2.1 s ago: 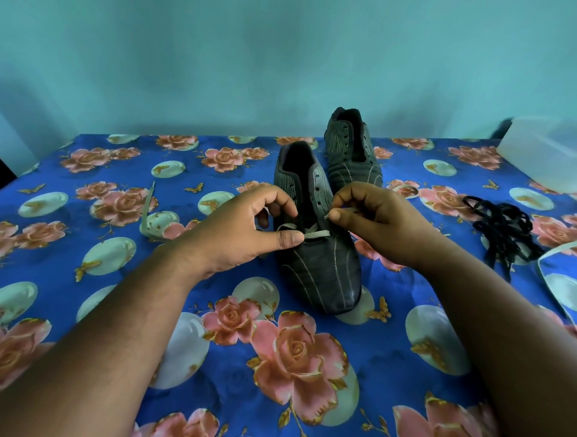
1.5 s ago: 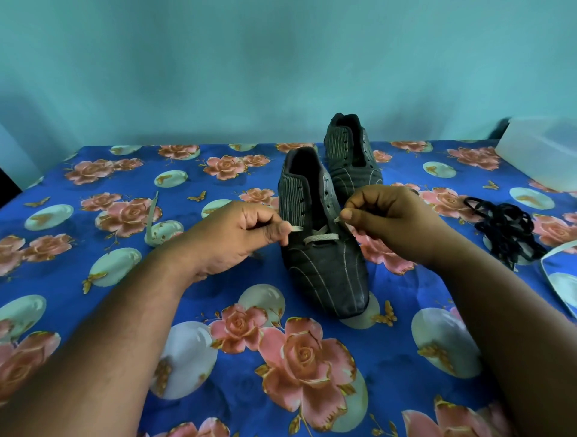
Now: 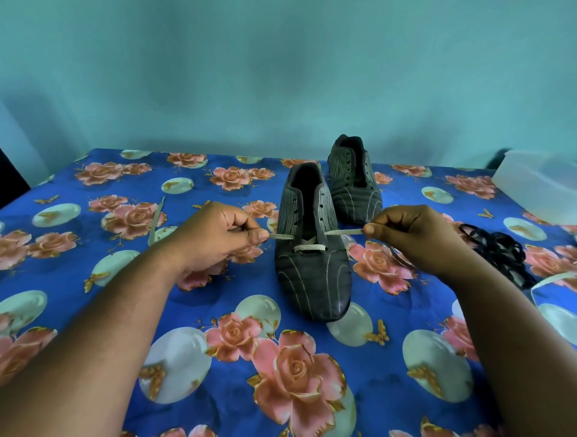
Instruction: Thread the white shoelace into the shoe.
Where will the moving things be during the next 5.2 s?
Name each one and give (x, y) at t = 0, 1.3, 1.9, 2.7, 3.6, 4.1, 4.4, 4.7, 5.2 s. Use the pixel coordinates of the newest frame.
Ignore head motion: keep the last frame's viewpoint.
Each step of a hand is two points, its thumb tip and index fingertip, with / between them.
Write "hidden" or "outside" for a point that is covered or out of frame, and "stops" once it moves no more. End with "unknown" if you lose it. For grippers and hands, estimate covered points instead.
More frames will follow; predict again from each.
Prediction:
white shoelace: (310, 247) (335, 233) (335, 233) (344, 233) (316, 266) (313, 267) (313, 245) (309, 244) (315, 247)
black shoe with striped sides: (311, 248) (315, 245) (319, 246) (319, 245) (319, 268) stops
left hand: (263, 235)/(255, 243) (307, 227)/(291, 210) (307, 229)/(292, 209) (306, 227)/(287, 204) (314, 249)/(297, 223) (292, 240)/(291, 238) (280, 236)/(281, 242) (241, 206)/(246, 216) (294, 239)/(288, 237)
right hand: (366, 229)/(374, 239) (455, 222)/(455, 215) (444, 240)/(472, 241) (414, 202)/(411, 195) (312, 244)/(311, 245) (313, 232)/(312, 231) (324, 230)/(318, 201) stops

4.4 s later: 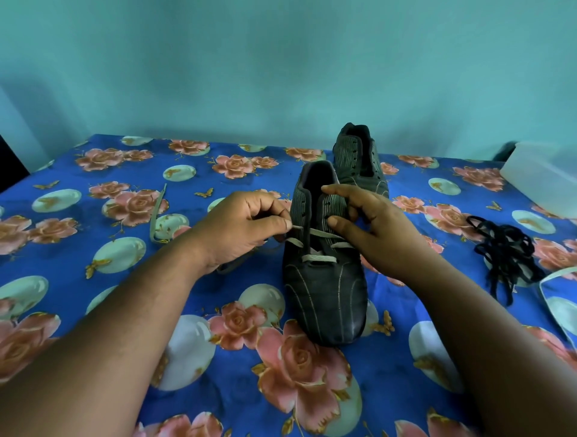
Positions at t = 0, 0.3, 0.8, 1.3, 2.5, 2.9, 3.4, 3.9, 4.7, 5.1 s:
white shoelace: (318, 234) (314, 233) (321, 237) (292, 224) (320, 235) (294, 226) (318, 237) (315, 257) (300, 243) (299, 244)
left hand: (286, 225)/(286, 230) (246, 193)/(251, 204) (300, 227)/(294, 226) (228, 184)/(220, 192) (306, 232)/(293, 231) (264, 211)/(254, 214) (294, 228)/(284, 233) (298, 237)/(292, 229) (300, 223)/(287, 240) (295, 224)/(282, 228)
right hand: (331, 219)/(325, 189) (332, 221)/(328, 190) (330, 221)/(327, 190) (331, 221)/(329, 191) (331, 222)/(329, 193) (333, 219)/(328, 193) (327, 229)/(330, 235) (319, 227)/(314, 234) (311, 234)/(311, 241) (311, 233)/(313, 240)

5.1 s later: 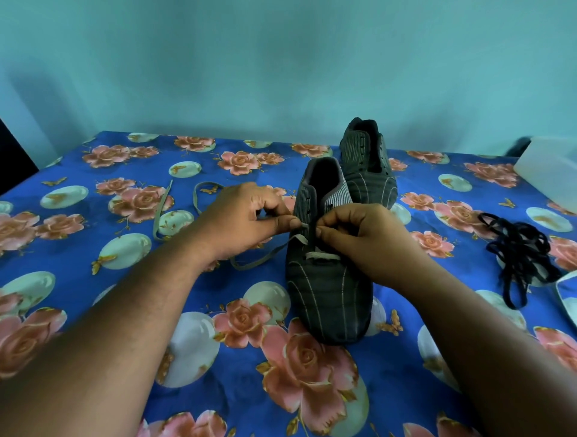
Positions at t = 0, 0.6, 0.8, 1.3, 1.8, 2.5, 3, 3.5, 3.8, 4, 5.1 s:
white shoelace: (305, 241) (317, 238) (323, 238) (303, 238) (323, 236) (303, 231) (320, 214) (364, 213) (377, 216) (379, 211) (350, 248)
left hand: (301, 220)/(288, 225) (302, 221)/(291, 225) (301, 223)/(292, 232) (288, 222)/(281, 225) (306, 237)/(293, 234) (306, 231)/(301, 232) (310, 235)/(323, 236) (325, 233)/(313, 248) (323, 231)/(319, 245) (325, 228)/(324, 230) (335, 192)/(339, 200)
right hand: (317, 230)/(319, 236) (323, 239)/(321, 228) (329, 225)/(336, 220) (326, 242)/(343, 229) (337, 216)/(351, 215) (303, 245)/(311, 227) (322, 217)/(326, 221) (432, 172)/(416, 186) (475, 181)/(456, 188) (478, 184)/(463, 187) (366, 176)/(363, 181)

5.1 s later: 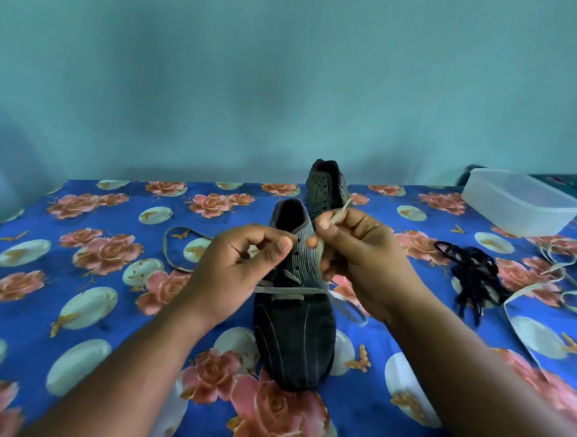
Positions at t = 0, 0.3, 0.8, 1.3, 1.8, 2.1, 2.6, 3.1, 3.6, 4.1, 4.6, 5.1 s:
white shoelace: (311, 290) (307, 293) (298, 294) (297, 290) (299, 289) (302, 289) (301, 289) (303, 291) (303, 291) (299, 291) (308, 281) (289, 286)
left hand: (292, 240)/(299, 244) (303, 258)/(305, 250) (300, 261)/(306, 246) (294, 254)/(297, 246) (297, 256)/(293, 254) (292, 254)/(287, 254) (287, 259)/(283, 257) (290, 267)/(292, 265) (295, 268)/(296, 263) (297, 259)/(296, 241) (274, 253)/(288, 228) (274, 259)/(284, 225)
right hand: (319, 223)/(318, 226) (300, 237)/(309, 246) (297, 251)/(304, 247) (304, 248)/(302, 250) (306, 241)/(292, 228) (312, 246)/(299, 232) (319, 244)/(315, 233) (322, 242)/(316, 234) (316, 246)/(311, 229) (310, 270)/(311, 267) (374, 220)/(368, 226) (312, 256)/(315, 250)

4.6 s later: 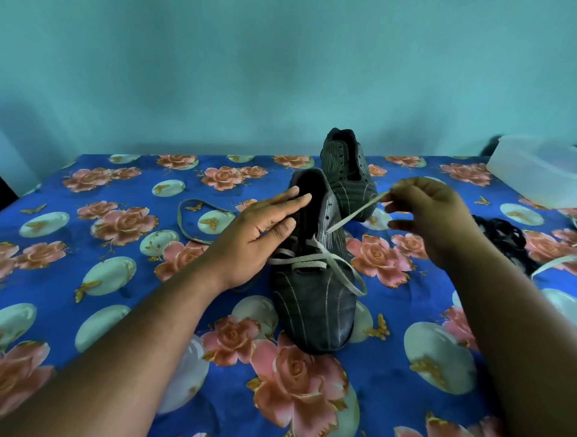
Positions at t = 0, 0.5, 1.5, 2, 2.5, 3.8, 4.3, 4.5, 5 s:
white shoelace: (325, 252) (306, 256) (315, 242) (308, 242) (318, 245) (311, 242) (316, 244) (316, 244) (315, 248)
left hand: (291, 222)/(304, 196) (290, 228)/(300, 194) (291, 224)/(302, 192) (289, 228)/(297, 194) (296, 228)/(295, 212) (294, 236)/(285, 242) (309, 238)/(307, 234) (308, 236)/(310, 223) (309, 234)/(312, 219)
right hand: (396, 189)/(389, 195) (330, 225)/(332, 219) (425, 193)/(427, 197) (335, 226)/(335, 227) (348, 223)/(347, 211) (325, 234)/(325, 225) (327, 234)/(323, 213) (323, 234)/(320, 212) (322, 241)/(327, 242)

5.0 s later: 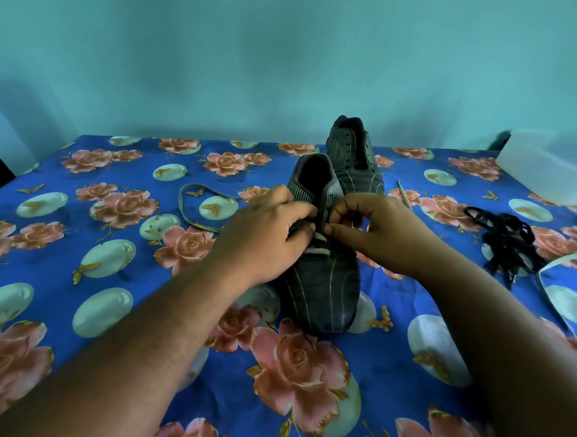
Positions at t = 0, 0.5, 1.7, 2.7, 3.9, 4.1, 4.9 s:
left hand: (315, 222)/(317, 207) (314, 223)/(318, 224) (309, 226)/(310, 235) (302, 214)/(301, 190) (316, 216)/(311, 238) (319, 218)/(315, 239) (318, 222)/(322, 228)
right hand: (327, 230)/(333, 231) (337, 218)/(335, 220) (333, 222)/(335, 228) (344, 211)/(339, 217) (332, 223)/(332, 222) (333, 219)/(335, 218) (334, 215)/(352, 230)

